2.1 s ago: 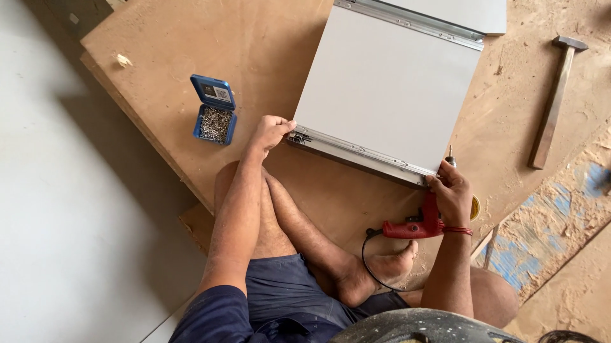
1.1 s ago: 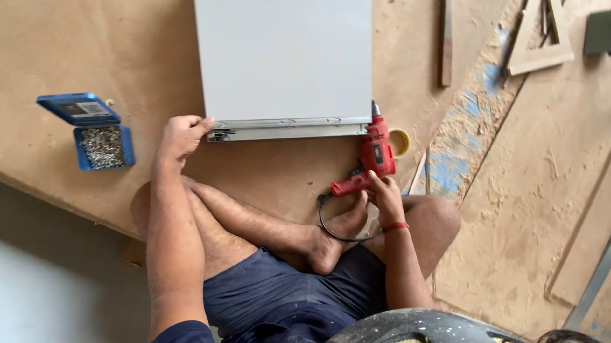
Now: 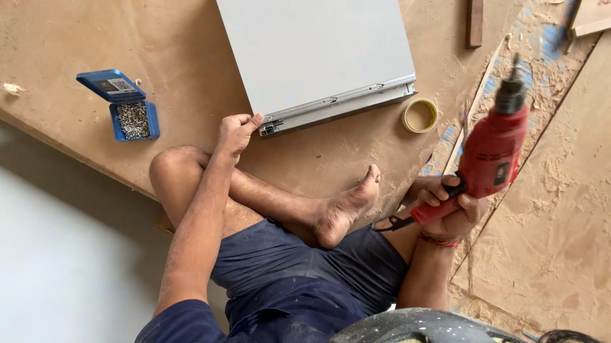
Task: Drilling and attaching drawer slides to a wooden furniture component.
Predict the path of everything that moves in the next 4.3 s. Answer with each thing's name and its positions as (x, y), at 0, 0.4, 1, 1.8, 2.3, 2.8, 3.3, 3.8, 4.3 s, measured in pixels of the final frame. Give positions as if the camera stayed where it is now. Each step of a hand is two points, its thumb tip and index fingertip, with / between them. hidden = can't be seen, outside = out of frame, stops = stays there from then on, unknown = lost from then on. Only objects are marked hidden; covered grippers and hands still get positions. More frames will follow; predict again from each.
red electric drill: (493, 152) (484, 149) (492, 151) (483, 141) (466, 137) (463, 136) (441, 145) (387, 177) (358, 174)
metal drawer slide: (338, 105) (360, 115) (372, 119) (363, 107) (360, 101) (360, 91) stops
small metal screw: hidden hidden hidden hidden hidden hidden hidden (307, 127) (293, 128)
left hand: (262, 114)/(262, 126) (281, 132)/(273, 151) (287, 131)/(281, 150) (276, 129)/(283, 135) (273, 127)/(283, 135) (325, 159)/(321, 152) (321, 154)/(317, 150) (297, 132)/(304, 129) (283, 123)/(292, 123)
right hand: (462, 200)/(462, 171) (456, 193)/(455, 170) (459, 192)/(460, 169) (453, 183)/(450, 161) (444, 176)/(440, 157) (437, 180)/(436, 159) (424, 188)/(420, 161) (392, 222)/(385, 193) (373, 216)/(369, 195)

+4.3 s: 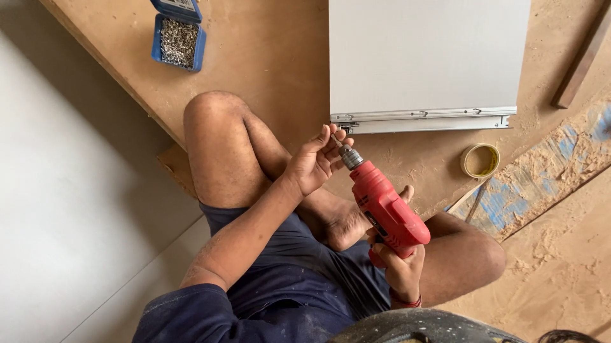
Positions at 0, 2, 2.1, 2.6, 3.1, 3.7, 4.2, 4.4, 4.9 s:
red electric drill: (386, 207) hidden (418, 193) (405, 184) (398, 181) (395, 179) (395, 184) stops
metal drawer slide: (423, 119) (391, 115) (391, 114) (394, 113) (394, 114) (392, 111) (400, 113) (402, 110) (406, 110)
small metal screw: (332, 135) hidden (375, 115) (365, 108) (361, 107) (354, 106) (352, 109) stops
left hand: (324, 126)/(332, 129) (330, 126)/(322, 110) (331, 126)/(321, 109) (332, 130)/(324, 112) (331, 131)/(325, 117) (328, 128)/(323, 118) (319, 121)/(328, 118) stops

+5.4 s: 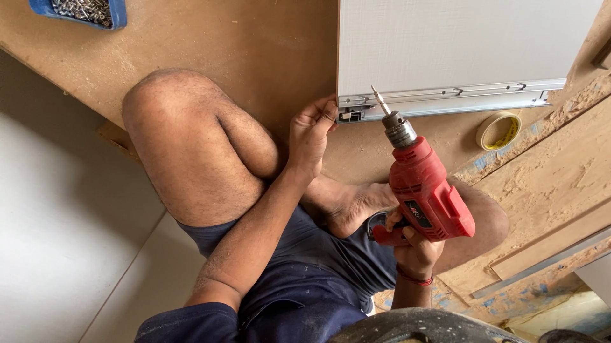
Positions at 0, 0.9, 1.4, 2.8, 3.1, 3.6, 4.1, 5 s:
red electric drill: (426, 189) (427, 188) (426, 188) (432, 196) (436, 200) (443, 198) (449, 200) (448, 195)
small metal screw: (373, 89) (375, 88) (373, 90) (373, 97) (364, 106) (365, 104) (365, 107) (360, 109)
left hand: (335, 105)/(342, 99) (334, 105)/(343, 103) (334, 104)/(343, 104) (342, 101)/(344, 98) (343, 101)/(345, 100) (329, 95)/(346, 102) (330, 96)/(346, 104) (346, 101)/(351, 98)
right hand: (407, 231)/(413, 200) (408, 232)/(413, 200) (407, 233)/(414, 200) (413, 236)/(418, 212) (425, 239)/(439, 214) (435, 239)/(451, 212) (442, 247)/(461, 213) (449, 241)/(478, 195)

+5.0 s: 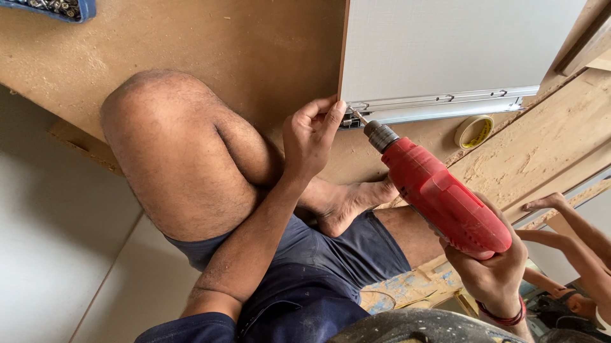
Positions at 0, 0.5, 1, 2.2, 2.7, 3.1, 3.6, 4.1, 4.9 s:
left hand: (341, 103)/(343, 98) (342, 103)/(343, 98) (344, 106)/(345, 98) (346, 107)/(346, 98) (347, 107)/(348, 100) (348, 107)/(349, 99) (350, 107)/(351, 100) (341, 102)/(349, 114) (332, 104)/(350, 103)
right hand: (443, 239)/(468, 194) (457, 240)/(481, 185) (461, 245)/(486, 173) (471, 252)/(492, 172) (479, 254)/(493, 168) (480, 255)/(488, 164) (488, 250)/(482, 159) (493, 248)/(485, 155) (500, 237)/(478, 148)

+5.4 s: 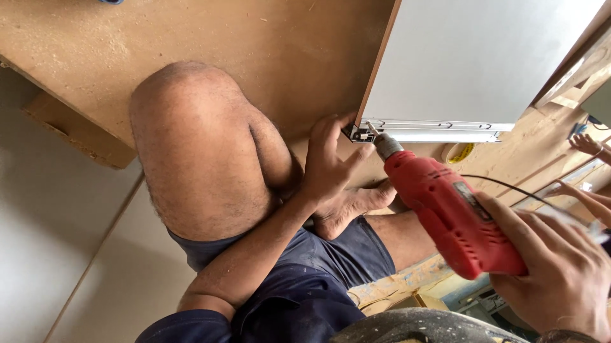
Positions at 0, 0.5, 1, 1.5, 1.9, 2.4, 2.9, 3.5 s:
metal drawer slide: (433, 131) (436, 132) (435, 134) (434, 131) (449, 136) (469, 130) (461, 121) (454, 120)
left hand: (366, 143)/(355, 115) (374, 142)/(362, 127) (372, 145)/(362, 126) (372, 145)/(365, 128) (374, 150)/(365, 128) (379, 141)/(351, 107) (370, 130)/(348, 114) (367, 127)/(344, 107)
right hand: (495, 255)/(496, 193) (447, 264)/(469, 228) (451, 246)/(465, 207) (456, 243)/(468, 204) (460, 247)/(472, 210) (459, 248)/(475, 212) (456, 241)/(470, 204) (444, 239)/(460, 206)

